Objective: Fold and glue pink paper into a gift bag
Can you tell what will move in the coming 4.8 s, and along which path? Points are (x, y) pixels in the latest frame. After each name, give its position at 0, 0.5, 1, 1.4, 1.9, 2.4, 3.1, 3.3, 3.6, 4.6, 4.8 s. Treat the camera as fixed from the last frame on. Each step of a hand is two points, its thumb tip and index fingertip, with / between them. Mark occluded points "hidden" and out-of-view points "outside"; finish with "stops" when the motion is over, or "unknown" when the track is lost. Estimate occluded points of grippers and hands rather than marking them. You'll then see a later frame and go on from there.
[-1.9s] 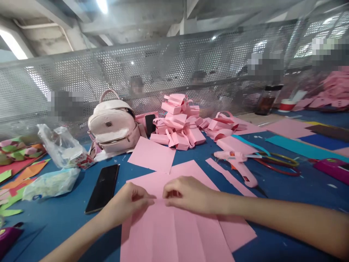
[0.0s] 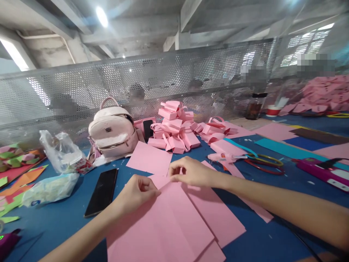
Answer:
creased pink paper sheet: (161, 226) (160, 224) (181, 223) (169, 219) (183, 219) (169, 201) (166, 196) (164, 214) (170, 220) (169, 226) (171, 228)
left hand: (162, 190)/(154, 199) (160, 188)/(153, 195) (134, 209)/(125, 223) (134, 198)/(130, 204) (142, 194)/(146, 184) (154, 174)/(152, 174) (149, 185)/(150, 180) (143, 195)/(147, 188) (148, 189)/(149, 192) (142, 248)/(135, 203) (140, 250)/(132, 207)
right hand: (171, 180)/(172, 182) (167, 181)/(173, 183) (185, 176)/(198, 178) (187, 235)/(162, 197) (179, 194)/(173, 198) (171, 149)/(171, 152) (170, 151)/(166, 148) (169, 167)/(158, 151) (169, 180)/(168, 179) (192, 216)/(187, 181) (196, 220)/(190, 183)

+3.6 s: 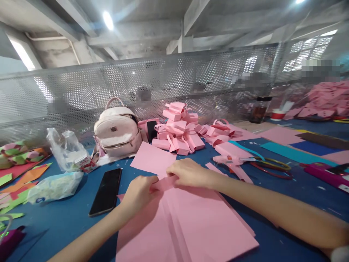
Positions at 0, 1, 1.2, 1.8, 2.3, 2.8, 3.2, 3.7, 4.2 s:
creased pink paper sheet: (177, 222) (177, 228) (179, 230) (180, 230) (177, 219) (183, 227) (182, 214) (170, 193) (176, 204)
left hand: (154, 190)/(155, 193) (149, 250)/(142, 204) (148, 252)/(140, 207) (181, 238)/(169, 196) (145, 247)/(140, 199) (170, 211)/(168, 183) (167, 179)/(168, 177) (154, 173)/(152, 171) (156, 175)/(153, 178)
right hand: (176, 181)/(175, 180) (200, 219)/(193, 183) (204, 223)/(196, 185) (174, 230)/(165, 192) (206, 219)/(196, 184) (194, 193)/(185, 192) (180, 164)/(170, 161) (198, 165)/(192, 155) (194, 176)/(189, 177)

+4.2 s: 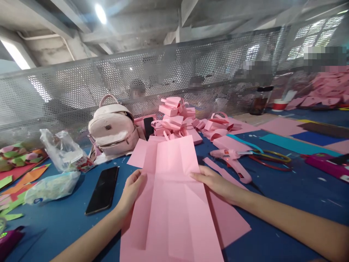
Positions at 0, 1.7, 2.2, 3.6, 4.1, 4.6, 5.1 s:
creased pink paper sheet: (170, 200) (177, 209) (171, 207) (180, 205) (181, 207) (182, 207) (184, 214)
left hand: (149, 172)/(148, 175) (160, 182)/(153, 192) (158, 188)/(159, 187) (160, 198)/(164, 176) (160, 196)/(166, 182) (161, 191)/(161, 199) (165, 203)/(162, 201)
right hand: (188, 172)/(184, 173) (185, 171)/(177, 157) (160, 182)/(158, 187) (159, 180)/(160, 182) (158, 177)/(162, 176) (159, 181)/(160, 181) (155, 186)/(147, 180)

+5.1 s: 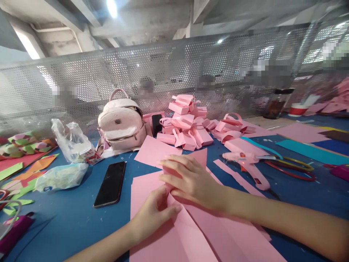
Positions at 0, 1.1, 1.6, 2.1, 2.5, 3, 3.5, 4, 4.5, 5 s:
creased pink paper sheet: (202, 218) (196, 213) (197, 207) (179, 222) (190, 228) (160, 196) (161, 198) (164, 187) (159, 178) (159, 183)
left hand: (179, 204)/(175, 202) (179, 197)/(180, 202) (169, 182)/(176, 181) unknown
right hand: (170, 186)/(162, 178) (174, 176)/(168, 173) (176, 173)/(177, 171) (177, 188)/(173, 177) (181, 212)/(182, 211) (180, 171)/(179, 173) (191, 207)/(180, 188) (190, 216)/(179, 190) (191, 201)/(181, 182) (192, 197)/(184, 192)

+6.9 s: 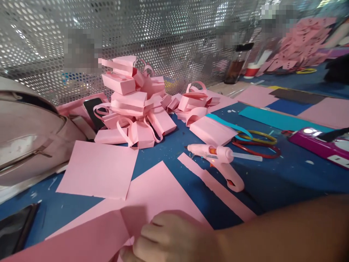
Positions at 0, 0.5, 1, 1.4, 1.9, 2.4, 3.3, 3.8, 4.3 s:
creased pink paper sheet: (104, 239) (77, 255) (71, 261) (64, 261) (56, 258) (51, 261) outside hidden hidden
right hand: (135, 261)/(136, 252) outside/(128, 250) outside (131, 259)/(134, 257) outside (121, 246)/(110, 254) outside/(118, 251) unknown

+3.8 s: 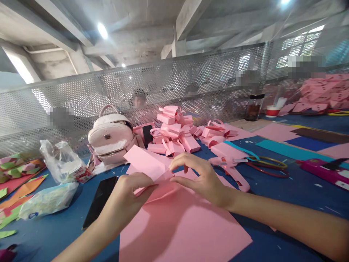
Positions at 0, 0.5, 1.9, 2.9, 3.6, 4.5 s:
left hand: (156, 182)/(159, 192) (153, 174)/(153, 178) (147, 176)/(148, 176) (144, 176)/(145, 176) (144, 179)/(150, 181) (158, 184)/(164, 170)
right hand: (171, 178)/(171, 170) (168, 172)/(162, 169) (168, 167)/(170, 169) (161, 167)/(163, 168) (167, 175)/(158, 161) (159, 184)/(161, 185)

